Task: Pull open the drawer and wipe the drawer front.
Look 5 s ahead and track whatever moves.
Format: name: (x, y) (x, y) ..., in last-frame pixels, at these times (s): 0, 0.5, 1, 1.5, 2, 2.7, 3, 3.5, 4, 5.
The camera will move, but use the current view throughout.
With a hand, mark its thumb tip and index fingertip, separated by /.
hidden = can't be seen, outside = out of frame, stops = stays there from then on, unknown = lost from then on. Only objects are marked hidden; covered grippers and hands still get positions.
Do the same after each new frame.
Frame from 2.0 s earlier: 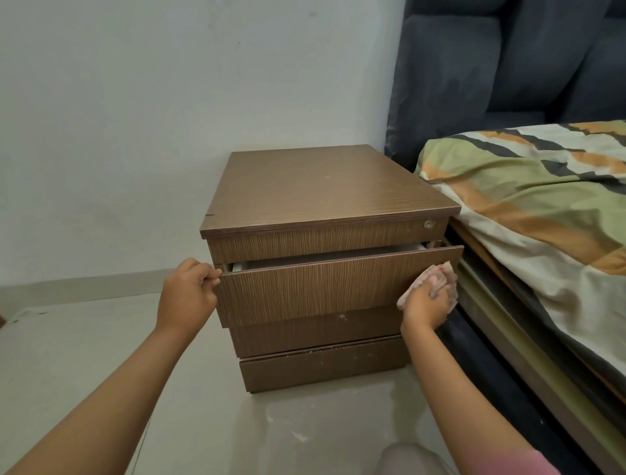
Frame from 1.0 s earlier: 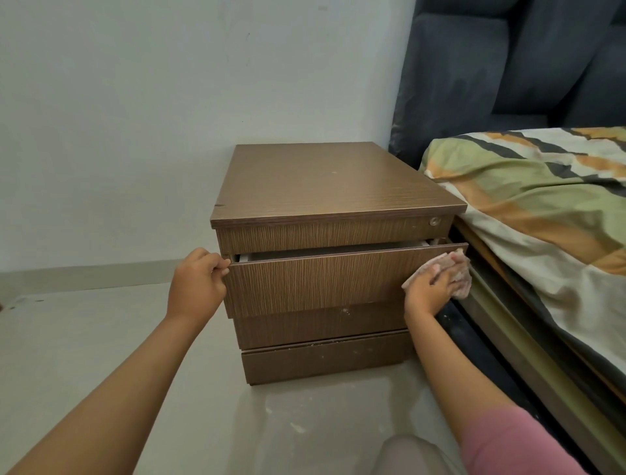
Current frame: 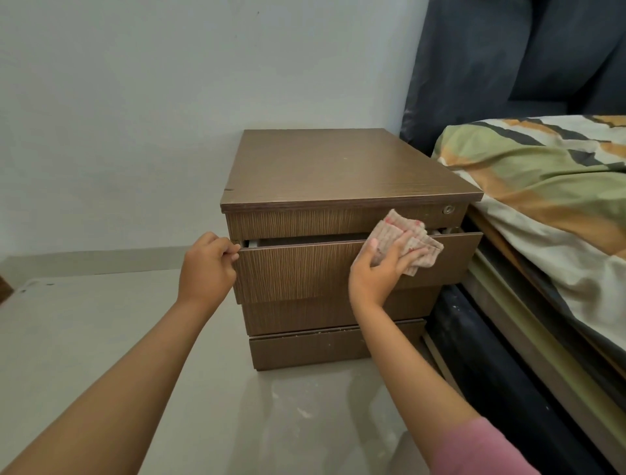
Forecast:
pink checked cloth: (402, 241) (397, 255) (373, 278) (316, 272) (303, 250) (298, 255) (273, 276) (354, 277) (428, 271) (413, 243)
left hand: (229, 255)/(234, 252) (235, 254)/(235, 250) (244, 255)/(236, 248) (239, 255)/(236, 251) (233, 254)/(235, 252) (226, 254)/(235, 249) stops
right hand: (374, 237)/(411, 228) (375, 251)/(415, 244) (341, 277)/(380, 268) (283, 270)/(323, 261) (270, 257)/(316, 244) (265, 260)/(312, 250) (236, 283)/(276, 269) (321, 283)/(363, 271) (400, 273)/(444, 267) (382, 249)/(400, 231)

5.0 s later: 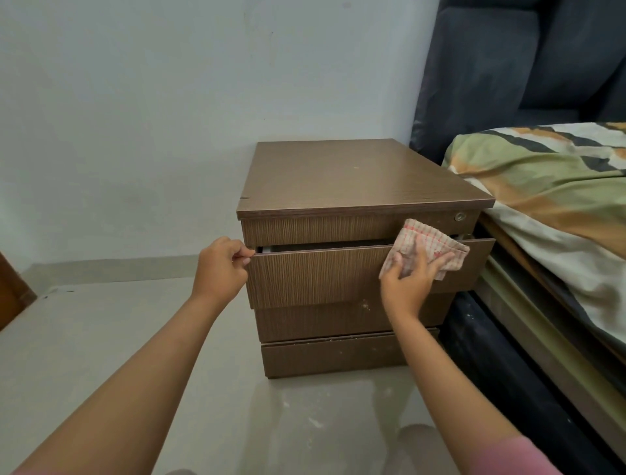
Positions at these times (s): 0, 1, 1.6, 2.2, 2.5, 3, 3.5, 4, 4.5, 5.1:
pink checked cloth: (425, 250) (450, 278) (432, 259) (432, 258) (431, 259) (429, 265) (320, 332) (292, 323) (329, 321) (396, 318)
brown wood-grain drawer: (368, 275) (368, 276) (364, 263) stops
left hand: (243, 258)/(250, 254) (243, 258)/(250, 256) (244, 250)/(251, 245) (260, 296)/(239, 274) (263, 314)/(257, 300) (258, 307)/(258, 304) (250, 320)/(256, 318) stops
right hand: (394, 256)/(411, 237) (448, 273)/(473, 275) (416, 254)/(449, 252) (415, 252)/(449, 251) (414, 253)/(449, 251) (422, 263)/(439, 259) (312, 335)/(327, 321) (265, 316)/(284, 300) (303, 313)/(321, 299) (365, 308)/(380, 296)

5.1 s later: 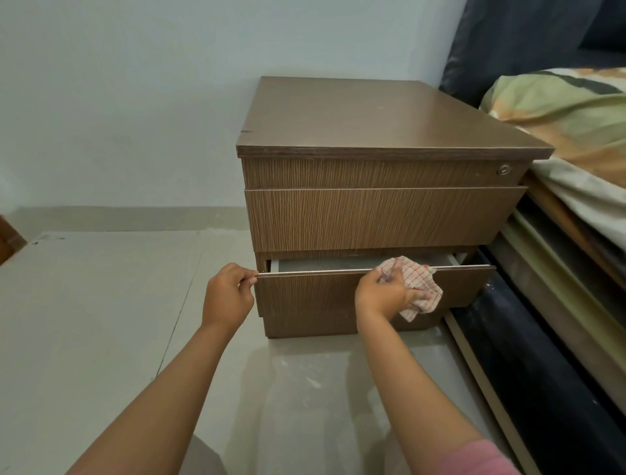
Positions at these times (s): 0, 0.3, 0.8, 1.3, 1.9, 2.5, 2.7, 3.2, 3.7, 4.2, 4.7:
pink checked cloth: (411, 284) (440, 284) (477, 285) (485, 281) (477, 292) (454, 282) (442, 276) (489, 285) (463, 294) (458, 280) (456, 285)
right hand: (378, 271)/(395, 259) (407, 270)/(424, 259) (452, 270)/(467, 262) (463, 266)/(487, 259) (475, 286)/(493, 282) (445, 280)/(468, 270) (429, 271)/(451, 262) (477, 278)/(500, 274) (461, 285)/(490, 283) (450, 275)/(484, 272) (451, 283)/(484, 283)

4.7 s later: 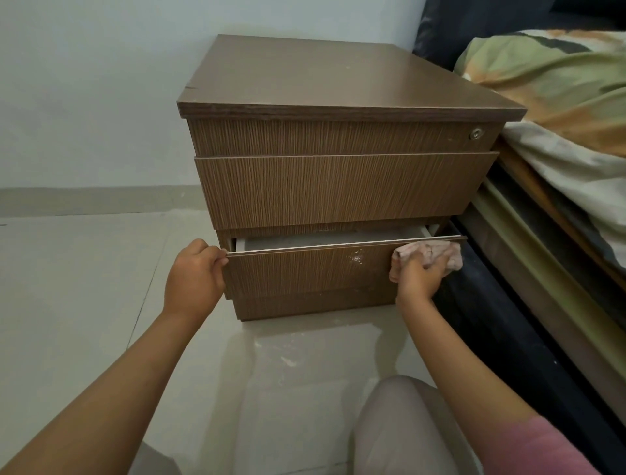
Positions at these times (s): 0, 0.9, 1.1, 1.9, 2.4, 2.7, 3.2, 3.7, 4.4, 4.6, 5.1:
pink checked cloth: (427, 257) (382, 266) (390, 274) (366, 256) (336, 277) (308, 268) (327, 267) (289, 284) (265, 288) (297, 288) (347, 260)
left hand: (219, 258)/(220, 258) (220, 258)/(222, 257) (219, 258)/(220, 260) (219, 260)/(221, 259) (220, 259)/(222, 258) (217, 260)/(221, 261) (218, 259)/(221, 260) (216, 258)/(222, 257) (221, 258)/(223, 254) (218, 257)/(222, 255) (216, 245)/(220, 243)
right hand: (422, 255)/(455, 253) (366, 261)/(408, 259) (379, 267)/(415, 271) (343, 247)/(392, 243) (316, 267)/(359, 266) (277, 262)/(324, 251) (300, 262)/(346, 256) (257, 275)/(303, 269) (231, 284)/(276, 275) (268, 282)/(311, 276) (315, 259)/(353, 249)

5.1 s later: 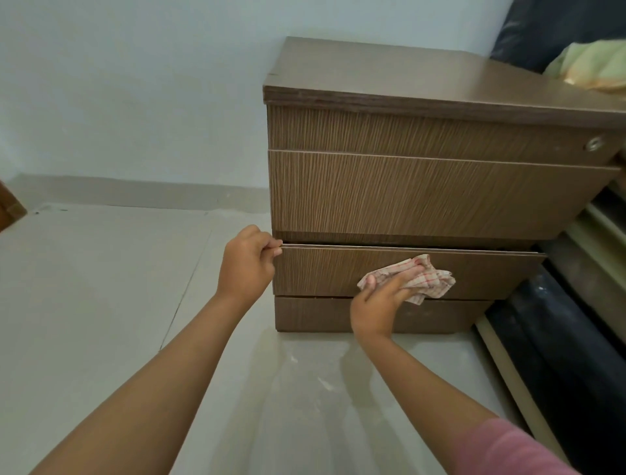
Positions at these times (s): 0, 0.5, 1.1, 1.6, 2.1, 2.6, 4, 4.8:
pink checked cloth: (411, 278) (407, 279) (406, 289) (351, 325) (356, 327) (410, 329) (480, 341) (483, 331)
brown wood-grain drawer: (399, 316) (399, 316) (398, 327) (389, 338) (391, 348) (390, 350) stops
left hand: (272, 247)/(277, 246) (280, 281)/(274, 256) (280, 303)/(283, 298) (271, 311)/(282, 309) (272, 318)/(281, 319) stops
right hand: (374, 274)/(418, 267) (375, 272)/(418, 265) (374, 282)/(419, 273) (325, 320)/(369, 309) (326, 308)/(371, 311) (380, 307)/(421, 313) (462, 327)/(498, 336) (468, 328)/(496, 327)

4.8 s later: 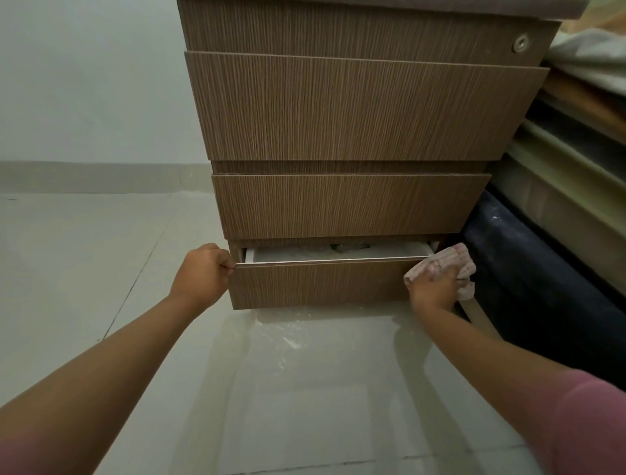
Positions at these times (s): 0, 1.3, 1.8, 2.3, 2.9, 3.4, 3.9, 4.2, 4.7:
pink checked cloth: (445, 270) (410, 268) (382, 274) (364, 282) (337, 276) (329, 289) (329, 278) (316, 283) (320, 284)
brown wood-grain drawer: (344, 284) (343, 277) (343, 276) (345, 274) (342, 274) (342, 274) (343, 274) (344, 271) (341, 269)
right hand: (429, 268)/(457, 266) (400, 256)/(428, 262) (373, 258)/(394, 267) (354, 269)/(376, 280) (320, 263)/(353, 267) (323, 276)/(346, 287) (305, 268)/(343, 266) (289, 274)/(325, 268) (290, 278)/(326, 273)

